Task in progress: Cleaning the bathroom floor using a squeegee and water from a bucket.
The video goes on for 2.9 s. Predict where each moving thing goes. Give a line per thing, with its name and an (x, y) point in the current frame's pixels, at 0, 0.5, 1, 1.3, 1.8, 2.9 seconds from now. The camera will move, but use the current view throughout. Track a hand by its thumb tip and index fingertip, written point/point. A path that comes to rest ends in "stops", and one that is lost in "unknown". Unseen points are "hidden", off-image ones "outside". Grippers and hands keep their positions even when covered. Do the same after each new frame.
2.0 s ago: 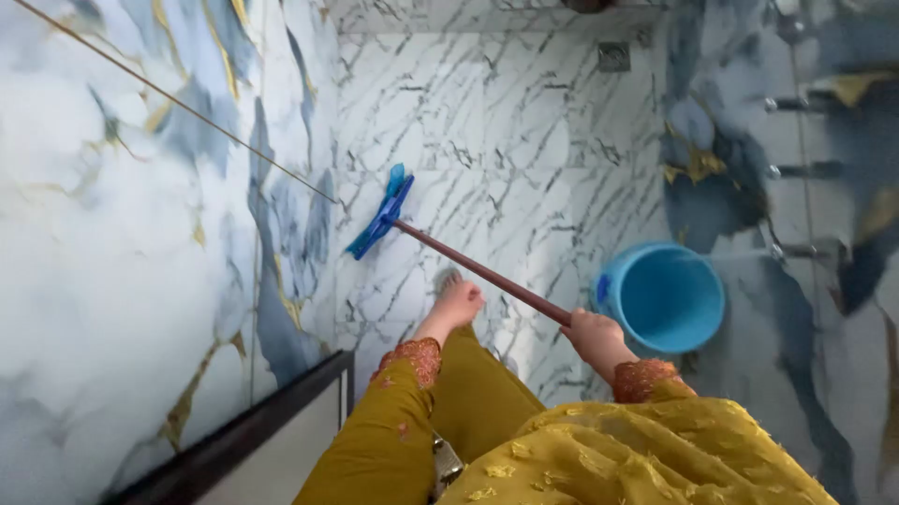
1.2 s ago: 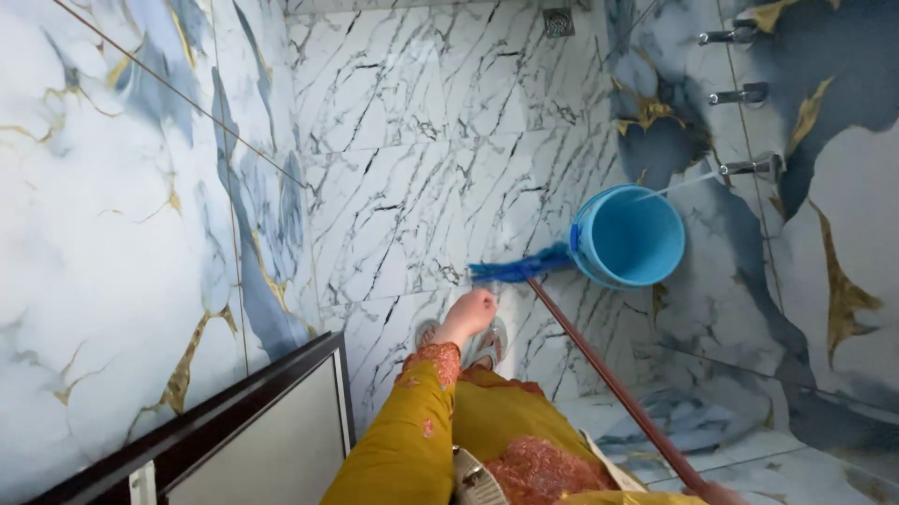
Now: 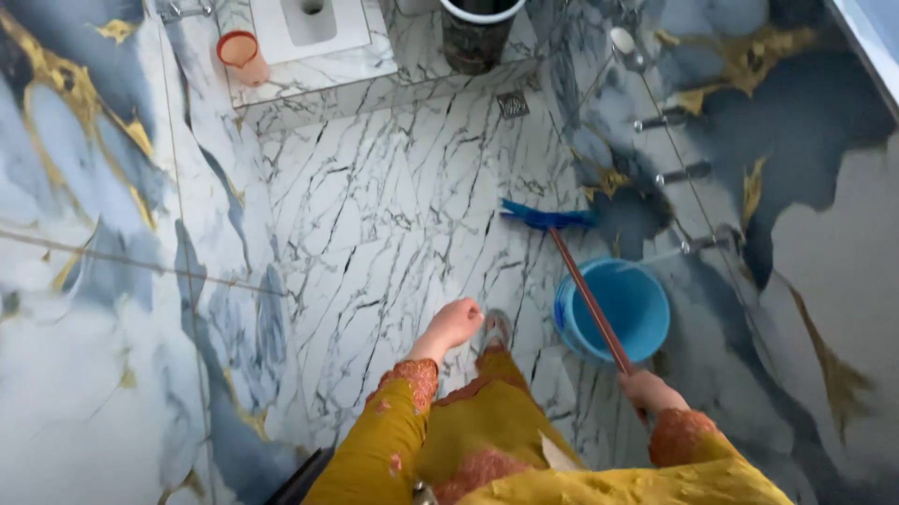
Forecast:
blue floor squeegee with long brown handle: (577, 278) (543, 160) (543, 282) (522, 306) (473, 151) (425, 144)
left hand: (481, 317)/(477, 315) (484, 280)/(480, 278) (492, 278)/(486, 281) (471, 268)/(466, 270) (397, 235)/(395, 237) (398, 140)/(399, 146)
right hand: (617, 376)/(627, 385) (596, 232)/(609, 247) (606, 383)/(608, 386) (589, 400)/(594, 404) (524, 220)/(532, 225) (494, 208)/(506, 214)

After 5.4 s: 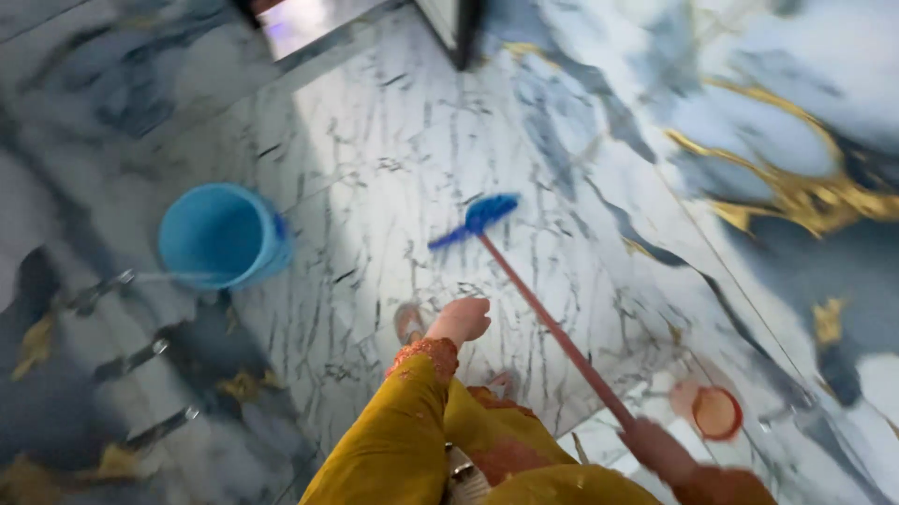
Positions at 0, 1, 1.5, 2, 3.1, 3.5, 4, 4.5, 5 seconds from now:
blue floor squeegee with long brown handle: (532, 302) (397, 175) (318, 101) (338, 106) (156, 121) (217, 86) (302, 97) (368, 165) (306, 345)
left hand: (486, 321)/(483, 315) (353, 282)/(353, 279) (355, 264)/(352, 266) (333, 200)/(330, 204) (243, 220)/(246, 226) (267, 204)/(271, 210) (350, 115)/(347, 124) (372, 210)/(371, 218) (421, 347)/(422, 352)

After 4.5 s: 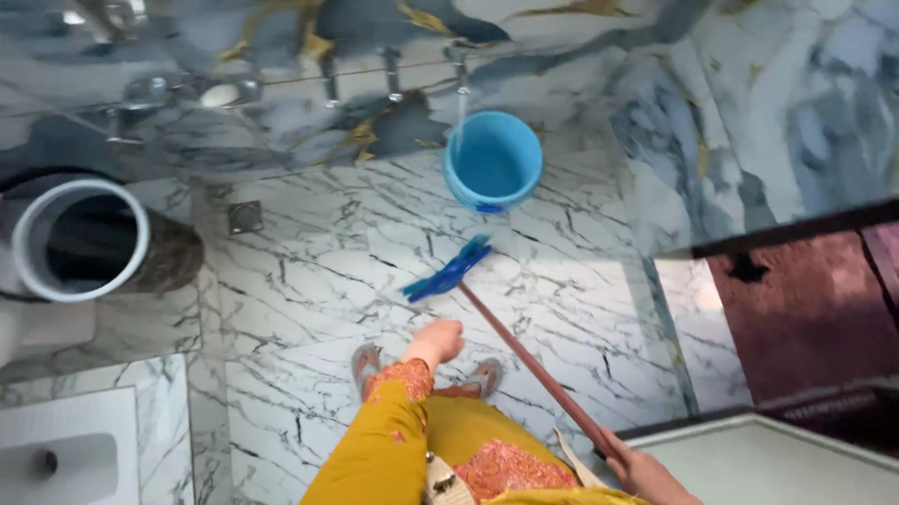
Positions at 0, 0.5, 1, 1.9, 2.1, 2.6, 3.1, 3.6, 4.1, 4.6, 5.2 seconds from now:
blue floor squeegee with long brown handle: (513, 344) (362, 232) (402, 323) (374, 292) (472, 330) (583, 290) (598, 177) (586, 310) (499, 491) (466, 471) (612, 399)
left hand: (461, 341)/(457, 334) (313, 348)/(312, 344) (286, 333)/(289, 330) (289, 335)/(289, 331) (355, 332)/(356, 324) (415, 306)/(415, 300) (406, 214)/(406, 210) (443, 237)/(452, 234) (425, 330)/(431, 323) (471, 383)/(476, 378) (515, 322)/(518, 317)
right hand: (605, 456)/(602, 420) (432, 301)/(448, 301) (497, 406)/(510, 395) (481, 366)/(501, 364) (565, 444)/(580, 446) (608, 389)/(617, 421) (622, 260)/(637, 280) (551, 420)/(544, 449) outside outside (523, 429)/(492, 441)

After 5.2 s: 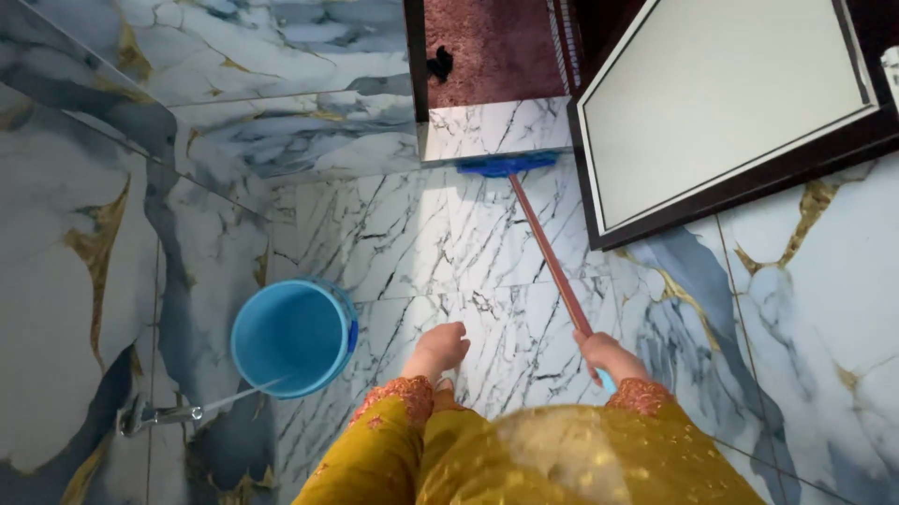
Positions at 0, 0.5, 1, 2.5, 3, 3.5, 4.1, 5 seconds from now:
blue floor squeegee with long brown handle: (542, 243) (538, 394) hidden (497, 431) (484, 453) (469, 476) outside outside
left hand: (469, 344)/(464, 338) (522, 442)/(516, 432) (486, 468)/(482, 458) outside outside outside outside outside
right hand: (573, 333)/(585, 364) outside unknown

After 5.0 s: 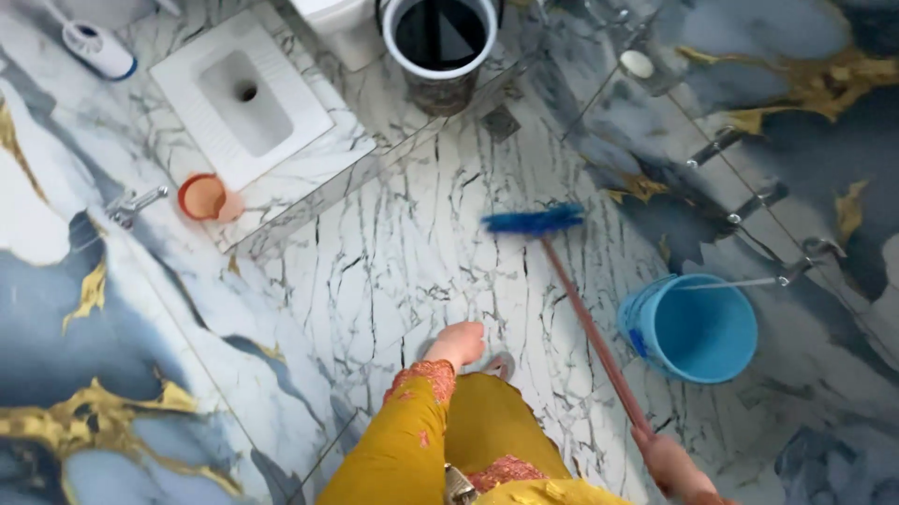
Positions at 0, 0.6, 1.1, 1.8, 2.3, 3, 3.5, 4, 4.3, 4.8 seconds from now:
blue floor squeegee with long brown handle: (577, 303) (457, 263) (437, 313) (356, 323) (305, 345) (332, 294) (325, 289) (317, 284) (298, 286) (282, 271)
left hand: (480, 346)/(478, 342) (445, 388)/(442, 380) (461, 375)/(458, 372) (429, 349)/(412, 343) (364, 353)/(353, 342) (383, 309)/(382, 300) (373, 304)/(372, 296) (362, 298)/(367, 291) (350, 328)/(350, 301) (351, 293)/(338, 268)
right hand: (630, 430)/(637, 443) (531, 352)/(547, 367) (555, 390)/(577, 391) (441, 412)/(454, 408) (340, 430)/(327, 424) (354, 381)/(336, 380) (313, 396)/(314, 366) (302, 394)/(300, 362) (313, 389)/(304, 359) (302, 335)/(302, 326)

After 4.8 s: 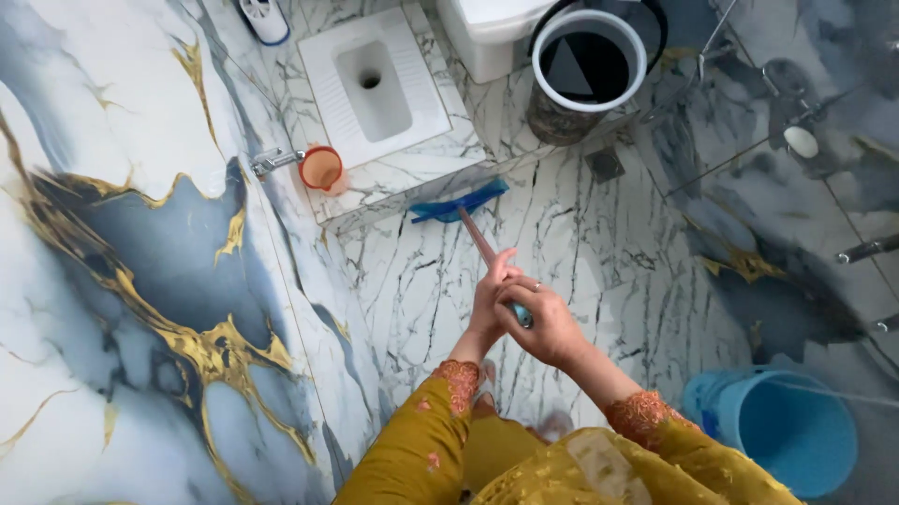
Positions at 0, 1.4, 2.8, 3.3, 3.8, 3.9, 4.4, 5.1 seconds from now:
blue floor squeegee with long brown handle: (479, 241) (612, 156) (749, 193) (755, 129) (797, 279) (808, 323) (773, 371) (576, 212)
left hand: (523, 284)/(516, 256) (647, 231)/(649, 227) (798, 267)/(792, 265) (804, 182)/(799, 182) (865, 341)/(859, 336) (881, 383)/(874, 377) (857, 424)/(847, 421) (639, 262)/(636, 261)
right hand: (499, 310)/(500, 301) (646, 223)/(643, 228) (809, 264)/(800, 266) (822, 163)/(810, 174) (889, 338)/(874, 345) outside/(896, 392) (869, 432)/(859, 439) (645, 260)/(640, 265)

